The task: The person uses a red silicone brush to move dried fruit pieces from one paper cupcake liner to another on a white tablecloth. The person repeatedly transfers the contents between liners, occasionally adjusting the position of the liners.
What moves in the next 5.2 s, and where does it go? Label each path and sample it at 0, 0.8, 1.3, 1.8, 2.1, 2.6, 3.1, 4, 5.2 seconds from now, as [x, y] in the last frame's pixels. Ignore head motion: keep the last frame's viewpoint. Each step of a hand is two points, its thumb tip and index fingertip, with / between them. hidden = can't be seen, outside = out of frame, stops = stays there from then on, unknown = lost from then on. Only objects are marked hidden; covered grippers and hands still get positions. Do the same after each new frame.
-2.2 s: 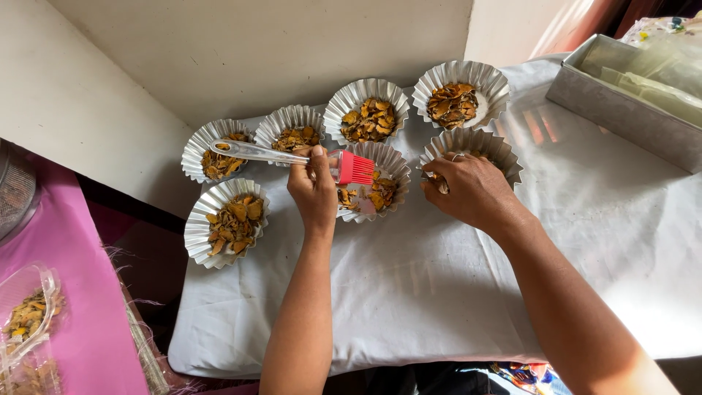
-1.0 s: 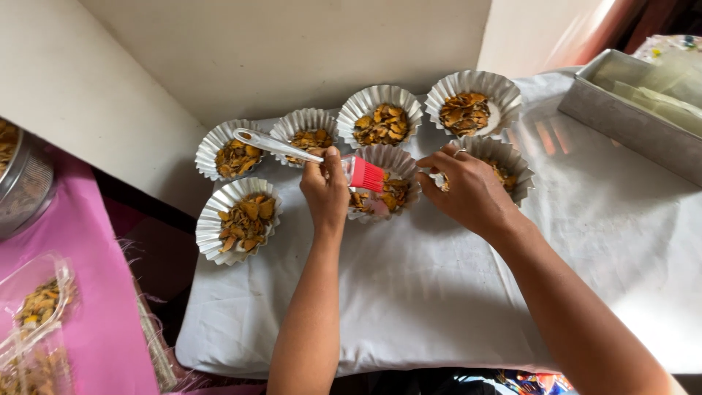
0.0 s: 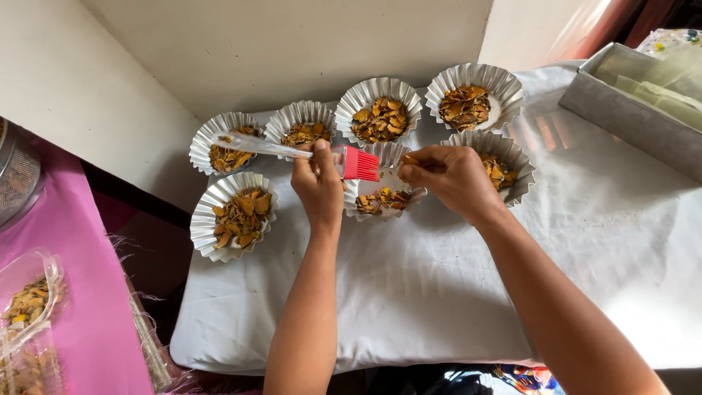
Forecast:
red silicone brush with clear handle: [305, 155] [323, 159] [302, 158] [314, 155] [316, 158] [313, 158] [303, 169] [305, 162] [305, 160]
pinch of dried fruit pieces: [408, 160] [412, 160] [465, 161] hidden hidden hidden hidden hidden hidden
pinch of dried fruit pieces: [394, 200] [394, 200] [394, 200] [396, 202] [397, 204] [392, 190] [404, 161] hidden hidden
left hand: [319, 145]/[327, 148] [347, 148]/[353, 155] [324, 146]/[329, 150] [338, 148]/[343, 153] [341, 148]/[346, 153] [338, 147]/[343, 151] [332, 154]/[339, 155] [331, 148]/[339, 153] [328, 146]/[334, 150]
right hand: [400, 174]/[404, 160] [416, 160]/[411, 147] [453, 156]/[447, 140] [405, 208]/[404, 205] [403, 214]/[405, 208] [398, 190]/[392, 191] [402, 160]/[401, 155] [424, 169]/[424, 158] [388, 206]/[386, 202]

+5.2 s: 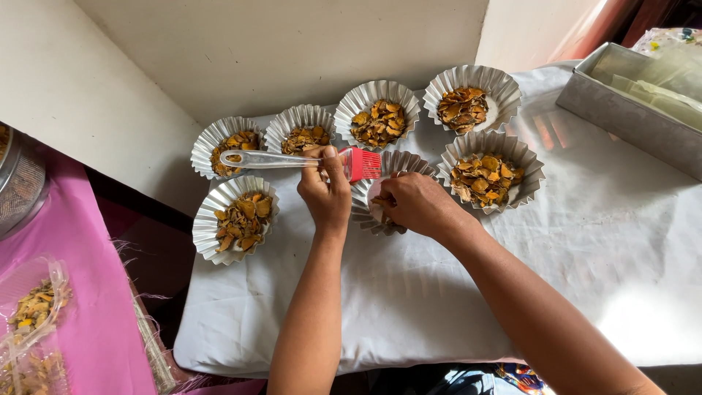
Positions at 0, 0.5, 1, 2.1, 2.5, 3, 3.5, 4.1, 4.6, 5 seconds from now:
pinch of dried fruit pieces: [385, 205] [382, 178] [391, 169] hidden hidden hidden hidden hidden hidden hidden
left hand: [327, 147]/[333, 151] [317, 150]/[328, 153] [317, 150]/[327, 153] [312, 147]/[323, 150] [314, 148]/[323, 152] [331, 146]/[344, 152] [318, 146]/[330, 150] stops
right hand: [388, 206]/[385, 203] [386, 185]/[389, 180] [399, 176]/[398, 172] [385, 227]/[383, 198] [393, 204]/[394, 200] [402, 164]/[401, 157] [445, 159]/[444, 144] [410, 209]/[401, 201] [387, 214]/[384, 208] [386, 203]/[390, 205]

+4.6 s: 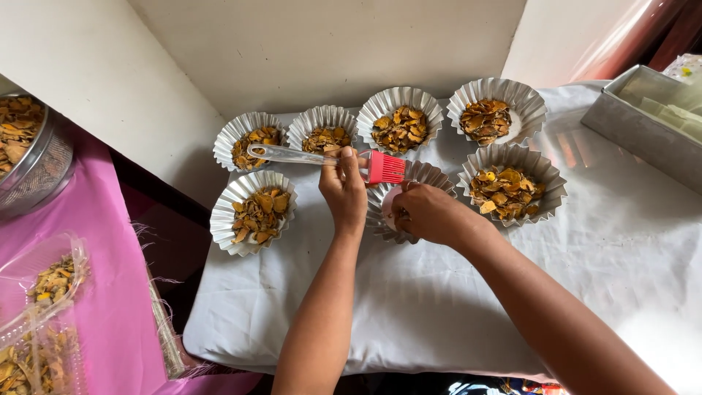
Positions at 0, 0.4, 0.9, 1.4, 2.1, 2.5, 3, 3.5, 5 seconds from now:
red silicone brush with clear handle: [328, 160] [327, 160] [337, 172] [333, 161] [380, 161] [313, 152] [308, 156] [319, 157] [325, 159]
left hand: [344, 150]/[353, 155] [344, 149]/[353, 154] [358, 159]/[368, 163] [358, 153]/[364, 155] [405, 169]/[396, 177] [338, 142]/[345, 149] [328, 144]/[338, 150] [340, 144]/[350, 151] [345, 146]/[355, 151]
right hand: [403, 222]/[400, 216] [403, 211]/[406, 213] [430, 170]/[430, 167] [518, 166]/[509, 168] [453, 168]/[455, 162] [399, 219]/[406, 201] [390, 199]/[392, 199] [429, 166]/[429, 161] [413, 163]/[409, 160]

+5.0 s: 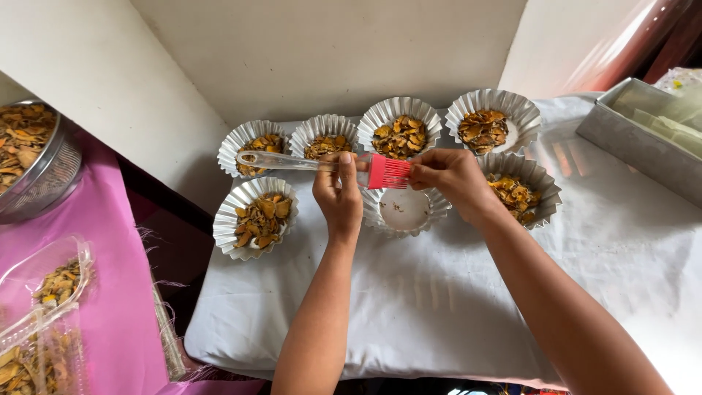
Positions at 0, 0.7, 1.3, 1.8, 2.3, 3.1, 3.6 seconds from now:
red silicone brush with clear handle: [327, 166] [323, 165] [322, 169] [323, 168] [325, 167] [332, 170] [387, 176]
left hand: [346, 154]/[356, 159] [341, 155]/[350, 160] [343, 157]/[351, 159] [346, 157]/[353, 160] [349, 156]/[355, 159] [357, 155]/[361, 159] [379, 173]/[391, 155]
right hand: [412, 171]/[408, 168] [513, 149]/[517, 150] [516, 147]/[515, 149] [519, 143]/[518, 150] [516, 142]/[517, 150] [522, 141]/[519, 148] [525, 144]/[523, 145]

